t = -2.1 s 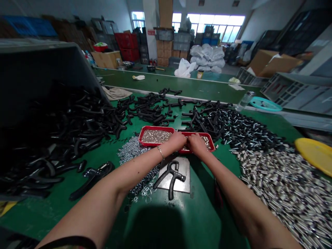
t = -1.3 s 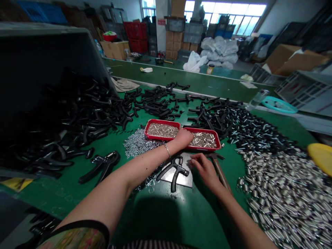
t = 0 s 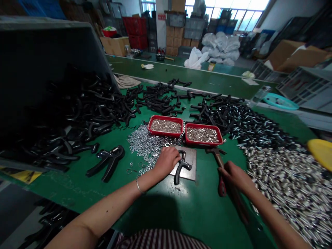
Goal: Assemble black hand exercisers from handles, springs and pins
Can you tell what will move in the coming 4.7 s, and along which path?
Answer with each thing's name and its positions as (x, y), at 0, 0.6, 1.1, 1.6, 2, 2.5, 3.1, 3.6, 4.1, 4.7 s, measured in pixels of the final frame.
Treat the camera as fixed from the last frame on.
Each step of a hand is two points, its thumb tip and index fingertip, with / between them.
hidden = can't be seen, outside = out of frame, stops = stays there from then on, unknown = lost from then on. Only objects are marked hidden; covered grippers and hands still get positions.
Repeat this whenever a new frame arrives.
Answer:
wooden-handled claw hammer: (224, 172) (207, 167) (240, 174) (235, 174) stops
red-handled awl: (222, 185) (222, 185) (222, 185) (208, 164) (196, 146) (194, 148) (193, 147) (192, 142) (200, 160) (200, 160)
left hand: (181, 157)/(179, 159) (183, 171)/(183, 160) (173, 159)/(175, 152) (180, 165)/(177, 156) (179, 164)/(177, 156) (179, 165)/(176, 156) (179, 165)/(176, 156) (179, 164)/(176, 156) (167, 136)/(169, 133) (157, 125)/(159, 125)
right hand: (222, 169)/(227, 171) (206, 169)/(201, 158) (240, 169)/(238, 160) (225, 171)/(222, 166) (189, 150)/(189, 149) (187, 153)/(187, 151) (188, 151)/(189, 150) (192, 143)/(189, 145) (207, 156)/(208, 152) (172, 130)/(172, 130)

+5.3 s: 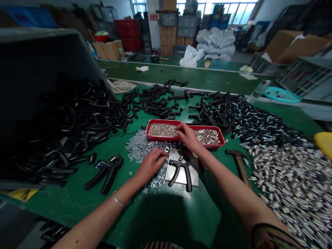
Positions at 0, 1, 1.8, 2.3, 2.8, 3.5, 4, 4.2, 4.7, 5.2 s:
wooden-handled claw hammer: (242, 169) (242, 169) (242, 169) (244, 177) (248, 168) (205, 173) (217, 173) (216, 175) (214, 174) (204, 161)
left hand: (165, 156)/(167, 156) (167, 164)/(167, 164) (182, 163)/(180, 164) (181, 166)/(183, 164) (158, 129)/(159, 131) (172, 147)/(173, 149) (183, 152)/(183, 155) (183, 152)/(183, 155) (187, 155)/(185, 156) (181, 170)/(181, 168)
right hand: (178, 133)/(176, 132) (182, 165)/(183, 165) (205, 174)/(200, 171) (242, 176)/(240, 171) (246, 172)/(247, 165) (209, 186)/(202, 167) (219, 182)/(219, 166) (218, 183)/(216, 168) (217, 182)/(213, 167) (207, 169)/(200, 155)

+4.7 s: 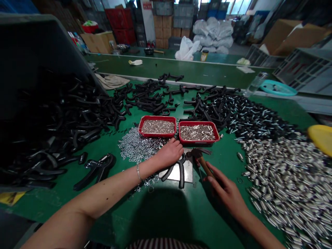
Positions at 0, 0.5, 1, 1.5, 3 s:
black hand exerciser: (177, 165) (178, 165) (177, 166) (89, 172) (98, 168)
wooden-handled claw hammer: (207, 171) (195, 158) (190, 171) hidden (251, 212)
left hand: (181, 152)/(179, 153) (174, 167)/(175, 165) (172, 174)/(168, 170) (80, 179)/(80, 174) (189, 161)/(187, 159)
right hand: (210, 178)/(207, 163) (200, 166)/(193, 152) (202, 182)/(194, 166) unknown

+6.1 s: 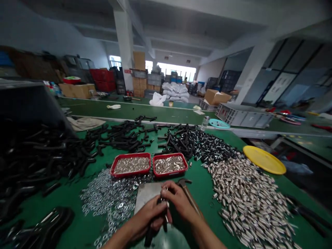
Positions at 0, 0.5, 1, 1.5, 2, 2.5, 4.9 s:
black slotted exerciser handle: (153, 225) (141, 203) (157, 199) (156, 200) (153, 205) (153, 206) (153, 201)
silver coil spring: (163, 196) (141, 181) (153, 184) stops
left hand: (168, 204)/(171, 205) (146, 183)/(145, 189) (159, 185)/(161, 187) (155, 190)/(156, 192) (155, 187)/(157, 189) (153, 187)/(153, 193) (156, 194)/(154, 188)
right hand: (162, 192)/(162, 192) (200, 181)/(197, 182) (204, 201)/(205, 203) (161, 196)/(158, 198) (159, 203)/(155, 195) (198, 153)/(198, 151) (158, 206)/(158, 197)

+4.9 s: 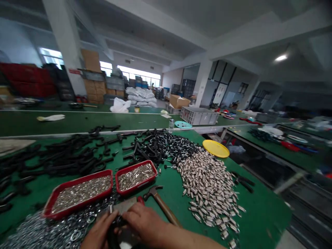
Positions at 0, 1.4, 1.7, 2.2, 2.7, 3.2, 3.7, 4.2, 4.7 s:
wooden-handled claw hammer: (164, 206) (164, 206) (164, 206) (164, 206) (164, 206) (159, 205) (164, 215) (158, 213) (153, 212)
black slotted exerciser handle: (115, 228) (118, 232) (117, 233) (120, 234) (106, 242) (111, 227) (113, 226) (117, 229) (118, 228)
silver coil spring: (111, 209) (106, 218) (105, 221) (108, 223) (118, 218) (125, 213) stops
left hand: (117, 217)/(114, 211) (110, 216)/(113, 216) (110, 217)/(114, 217) (113, 222)/(116, 222) (128, 206)/(126, 203) (128, 178)/(129, 179) (114, 207)/(111, 213) (122, 219)/(118, 211) (117, 239)/(112, 206)
right hand: (120, 232)/(120, 220) (118, 221)/(120, 227) (118, 227)/(121, 223) (119, 235)/(122, 233) outside (164, 216)/(160, 210) (155, 206)/(157, 211) (156, 226)/(159, 226) (149, 213)/(150, 225)

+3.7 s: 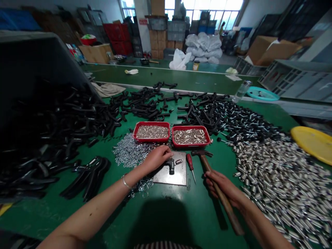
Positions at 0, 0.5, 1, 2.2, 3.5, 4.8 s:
wooden-handled claw hammer: (215, 184) (208, 178) (202, 174) (219, 174) stops
black slotted exerciser handle: (169, 165) (171, 168) (172, 167) (181, 180) (180, 183) (164, 172)
black curved exerciser handle: hidden hidden hidden hidden (165, 178) (164, 161)
left hand: (173, 154)/(170, 156) (177, 165)/(174, 157) (172, 175)/(171, 152) (130, 125)/(128, 124) (173, 159)/(176, 164) (180, 136)/(179, 137)
right hand: (207, 172)/(207, 176) (206, 189)/(207, 189) (202, 175)/(199, 182) (183, 161)/(181, 163) (180, 162)/(182, 169) (186, 137)/(188, 137)

